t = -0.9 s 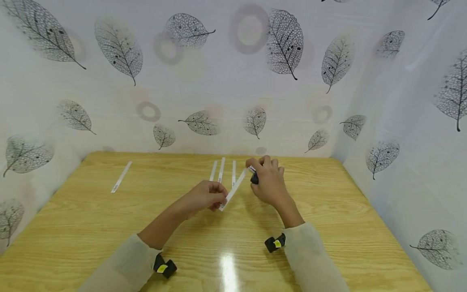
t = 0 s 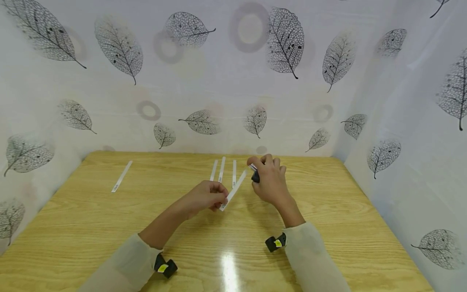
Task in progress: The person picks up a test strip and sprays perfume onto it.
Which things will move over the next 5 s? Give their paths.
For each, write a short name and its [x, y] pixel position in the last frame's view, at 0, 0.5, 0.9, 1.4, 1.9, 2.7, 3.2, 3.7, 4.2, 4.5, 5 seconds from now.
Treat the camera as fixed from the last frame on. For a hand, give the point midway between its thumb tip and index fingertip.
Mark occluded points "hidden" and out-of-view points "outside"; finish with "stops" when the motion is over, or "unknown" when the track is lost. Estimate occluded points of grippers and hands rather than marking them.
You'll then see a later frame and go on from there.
white paper test strip: [234, 191] [235, 190] [235, 191] [235, 191] [235, 191] [235, 191] [234, 191] [231, 187] [222, 180] [215, 177] [206, 175]
left hand: [228, 199] [227, 199] [228, 200] [228, 201] [228, 200] [227, 199] [227, 199] [223, 194] [215, 188] [209, 185] [201, 181]

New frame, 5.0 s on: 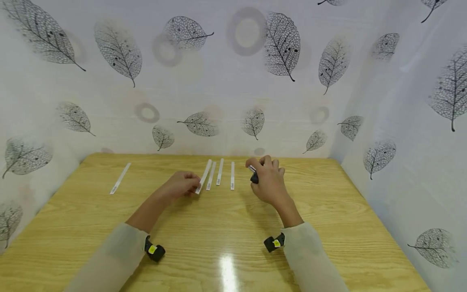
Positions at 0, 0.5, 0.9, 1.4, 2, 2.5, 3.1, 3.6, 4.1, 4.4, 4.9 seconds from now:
left hand: [200, 182] [199, 180] [200, 178] [201, 179] [201, 180] [200, 180] [192, 177] [179, 173] [159, 172] [145, 174] [128, 176]

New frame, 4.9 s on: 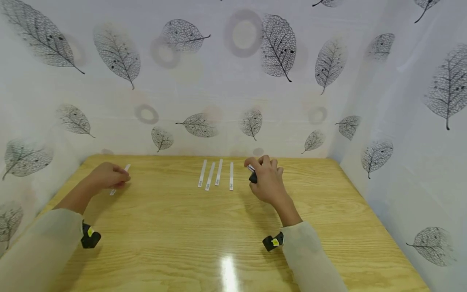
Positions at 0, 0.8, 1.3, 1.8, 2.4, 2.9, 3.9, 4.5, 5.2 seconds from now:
white paper test strip: [119, 182] [119, 182] [120, 179] [121, 178] [119, 178] [117, 178] [131, 177] [143, 176] [163, 173]
left hand: [127, 177] [114, 184] [114, 187] [116, 188] [116, 188] [113, 185] [128, 182] [141, 181] [161, 180]

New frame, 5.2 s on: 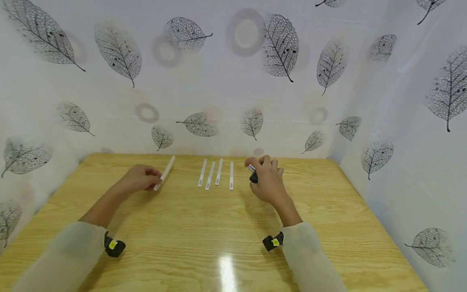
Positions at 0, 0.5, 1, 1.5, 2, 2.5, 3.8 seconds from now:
white paper test strip: [166, 173] [176, 173] [189, 176] [204, 178] [219, 181] [230, 186] [232, 188]
left hand: [161, 179] [171, 180] [184, 182] [198, 185] [214, 189] [224, 194] [226, 197]

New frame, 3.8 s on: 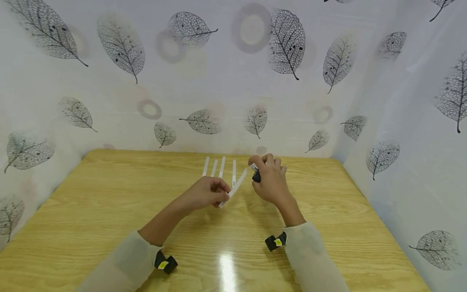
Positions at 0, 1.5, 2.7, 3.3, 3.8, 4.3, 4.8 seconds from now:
white paper test strip: [236, 187] [237, 188] [236, 190] [235, 189] [229, 185] [216, 178] [199, 171]
small dark perfume spray bottle: [257, 174] [257, 174] [257, 175] [257, 175] [256, 173] [258, 169] [257, 164]
left hand: [229, 196] [231, 196] [231, 196] [230, 196] [224, 192] [211, 184] [195, 176]

